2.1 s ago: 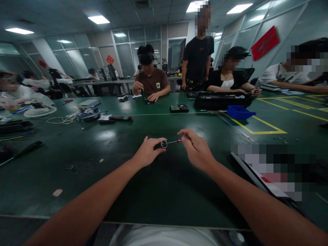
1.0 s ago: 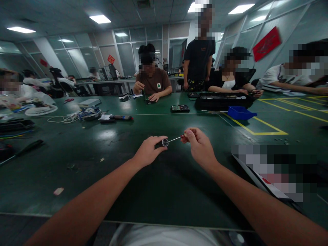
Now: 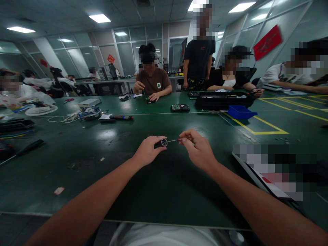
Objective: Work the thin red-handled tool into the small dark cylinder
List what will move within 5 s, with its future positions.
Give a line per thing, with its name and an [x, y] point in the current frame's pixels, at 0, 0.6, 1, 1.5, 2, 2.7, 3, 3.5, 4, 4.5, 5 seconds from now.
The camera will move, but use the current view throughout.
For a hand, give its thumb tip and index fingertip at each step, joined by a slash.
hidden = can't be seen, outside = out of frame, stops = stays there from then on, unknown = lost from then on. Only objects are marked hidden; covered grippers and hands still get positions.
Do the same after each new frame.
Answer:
right hand: [182, 137]/[179, 138] [182, 135]/[178, 139] [183, 135]/[179, 134] [188, 127]/[185, 134] [185, 129]/[182, 134] [183, 134]/[180, 137] [183, 133]/[179, 137] [185, 133]/[179, 133] [188, 127]/[186, 134] [184, 130]/[182, 133] [185, 130]/[183, 133]

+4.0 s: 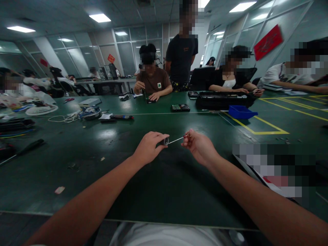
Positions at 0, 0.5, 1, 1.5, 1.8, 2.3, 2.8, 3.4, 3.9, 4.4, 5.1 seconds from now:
small dark cylinder: [163, 141] [162, 142] [161, 142] [161, 143] [161, 144] [161, 143] [160, 142] [162, 142] [162, 143] [163, 144] [158, 136]
small round end cap: [167, 141] [165, 142] [165, 142] [164, 142] [165, 143] [164, 143] [164, 141] [165, 141] [165, 142] [166, 143] [178, 156]
left hand: [165, 146]/[169, 137] [165, 147]/[168, 137] [166, 147]/[167, 137] [165, 148]/[167, 138] [165, 149]/[167, 139] [165, 148]/[167, 139] [165, 147]/[166, 137] [165, 147]/[167, 137] [165, 148]/[167, 137] [166, 149]/[168, 139] [162, 138]/[163, 133]
right hand: [189, 127]/[186, 133] [185, 130]/[183, 133] [185, 130]/[183, 133] [182, 133]/[181, 137] [183, 132]/[181, 138] [185, 134]/[180, 134] [184, 132]/[183, 133] [186, 129]/[184, 133] [188, 129]/[185, 133] [186, 131]/[184, 134] [192, 128]/[189, 131]

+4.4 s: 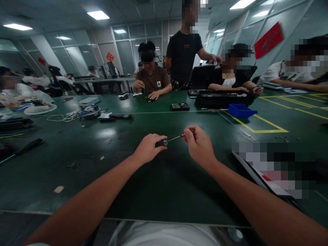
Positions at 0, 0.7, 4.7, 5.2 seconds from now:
small dark cylinder: [162, 143] [157, 135] hidden hidden
small round end cap: [166, 142] [178, 155] hidden hidden
left hand: [166, 147]/[167, 138] [161, 137]/[162, 132] unknown

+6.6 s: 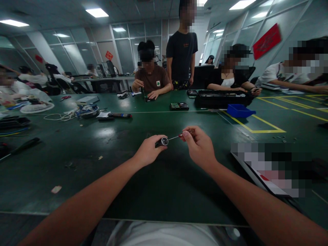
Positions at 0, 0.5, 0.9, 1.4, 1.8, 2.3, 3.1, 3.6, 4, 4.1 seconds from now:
right hand: [183, 131]/[182, 133] [181, 137]/[179, 137] [182, 133]/[178, 133] [183, 132]/[181, 130] [190, 124]/[187, 130] [187, 127]/[184, 131] [182, 130]/[180, 138] stops

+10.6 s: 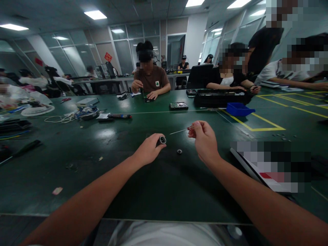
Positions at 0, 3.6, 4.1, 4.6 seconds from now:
thin red-handled screwdriver: [187, 129] [185, 131] [184, 131] [181, 134]
right hand: [195, 121]/[192, 125] [191, 122]/[188, 127] [191, 123]/[188, 127] [184, 126]/[183, 132]

